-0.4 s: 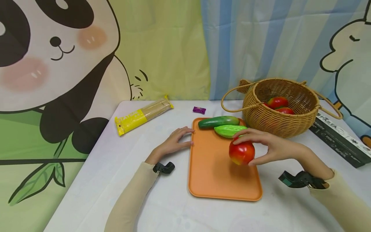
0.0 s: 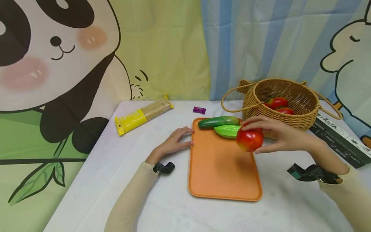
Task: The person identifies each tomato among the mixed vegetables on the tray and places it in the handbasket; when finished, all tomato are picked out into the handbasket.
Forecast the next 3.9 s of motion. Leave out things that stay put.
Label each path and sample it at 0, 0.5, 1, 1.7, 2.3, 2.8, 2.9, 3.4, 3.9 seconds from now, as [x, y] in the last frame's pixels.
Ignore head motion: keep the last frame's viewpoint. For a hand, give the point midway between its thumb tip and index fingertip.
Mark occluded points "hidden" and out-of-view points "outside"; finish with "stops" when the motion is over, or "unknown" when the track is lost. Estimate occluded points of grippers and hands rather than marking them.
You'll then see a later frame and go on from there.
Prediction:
red tomato: [250, 139] [257, 121] [265, 109] [271, 98] [271, 93] [270, 94] [270, 94] [271, 98] [271, 100]
right hand: [251, 144] [259, 126] [266, 111] [272, 98] [271, 90] [268, 91] [268, 91] [269, 95] [270, 96]

